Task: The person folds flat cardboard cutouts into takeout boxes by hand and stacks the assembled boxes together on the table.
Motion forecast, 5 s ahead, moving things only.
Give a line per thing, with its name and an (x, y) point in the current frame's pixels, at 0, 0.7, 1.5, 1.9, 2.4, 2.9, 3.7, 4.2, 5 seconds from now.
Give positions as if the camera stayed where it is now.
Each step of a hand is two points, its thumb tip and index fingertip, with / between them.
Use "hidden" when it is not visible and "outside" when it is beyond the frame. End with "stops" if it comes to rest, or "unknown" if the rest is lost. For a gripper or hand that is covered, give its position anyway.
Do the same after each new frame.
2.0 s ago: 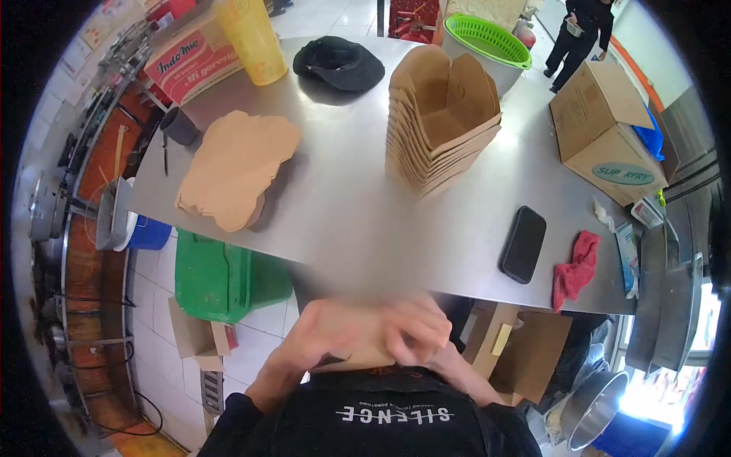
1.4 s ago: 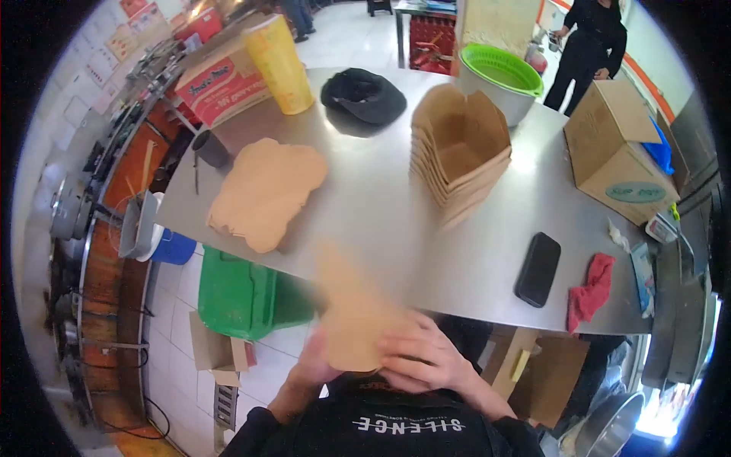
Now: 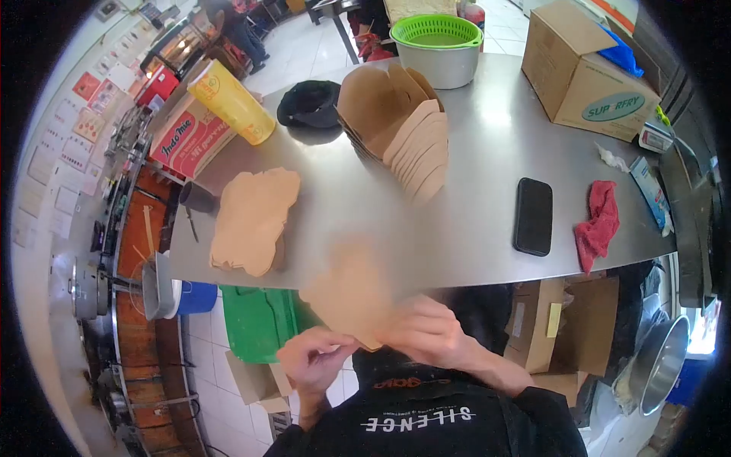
brown cardboard takeout box: (352, 295) (356, 280) (359, 306) (378, 324) (386, 331) (387, 325) (389, 343) (382, 336) (376, 333)
left hand: (361, 341)/(347, 340) (361, 314)/(346, 296) (376, 323)/(365, 297) (382, 344)/(383, 328) (386, 321)/(381, 305) (370, 332)/(372, 305) (379, 344)/(379, 330) (374, 337)/(371, 330) (365, 325)/(360, 315)
right hand: (390, 347)/(385, 335) (389, 323)/(401, 321) (398, 330)/(390, 297) (393, 331)/(386, 296) (406, 317)/(395, 297) (413, 316)/(407, 297) (396, 348)/(387, 316) (390, 340)/(382, 317) (389, 322)/(384, 310)

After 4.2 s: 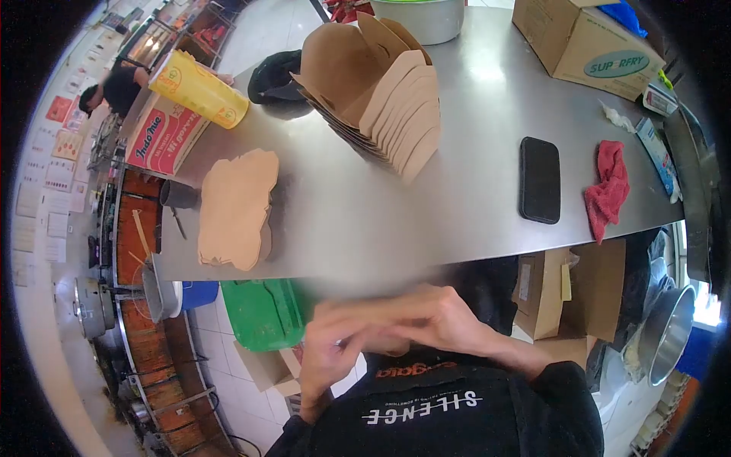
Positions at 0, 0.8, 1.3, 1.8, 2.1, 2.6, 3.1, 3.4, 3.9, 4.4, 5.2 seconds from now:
brown cardboard takeout box: (383, 331) (376, 328) (360, 328) (381, 338) (370, 338) (366, 299) (364, 307) (374, 315) (360, 318) (380, 283) (423, 291)
left hand: (375, 331)/(370, 325) (363, 318)/(356, 309) (359, 328)/(356, 305) (372, 319)/(378, 302) (358, 316)/(358, 298) (333, 306)/(338, 278) (388, 342)/(378, 295) (393, 339)/(390, 306) (361, 346)/(363, 310) (386, 371)/(378, 329) (417, 343)/(402, 268)
right hand: (392, 335)/(380, 310) (389, 316)/(382, 304) (389, 304)/(373, 290) (416, 311)/(394, 311) (406, 328)/(388, 314) (394, 333)/(396, 250) (390, 332)/(384, 263) (396, 328)/(395, 254) (407, 345)/(382, 315) (413, 327)/(409, 266) (423, 326)/(440, 241)

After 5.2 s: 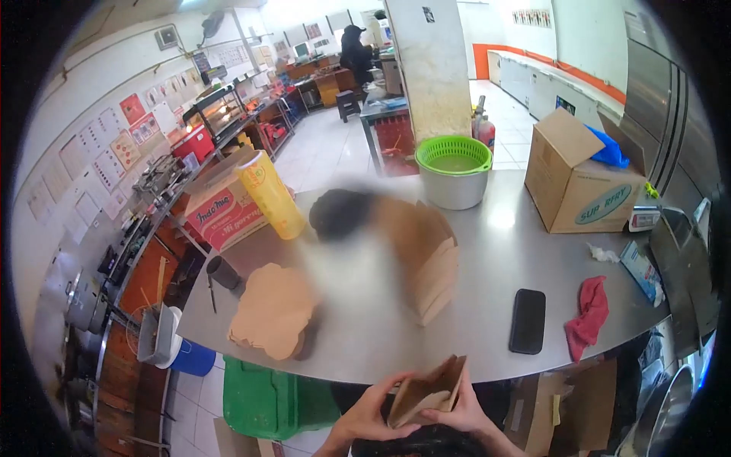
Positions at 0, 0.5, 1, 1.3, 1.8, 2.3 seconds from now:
brown cardboard takeout box: (427, 392) (426, 384) (457, 199) (434, 187) (414, 241) (385, 204)
left hand: (417, 428)/(415, 375) (410, 417)/(392, 349) (413, 309)/(356, 239) (429, 305)/(368, 256) (447, 307)/(380, 268) (434, 299)/(371, 259)
right hand: (425, 413)/(444, 361) (427, 427)/(441, 363) (485, 227)/(498, 193) (426, 207)/(454, 168) (413, 275)/(451, 210) (411, 247)/(423, 181)

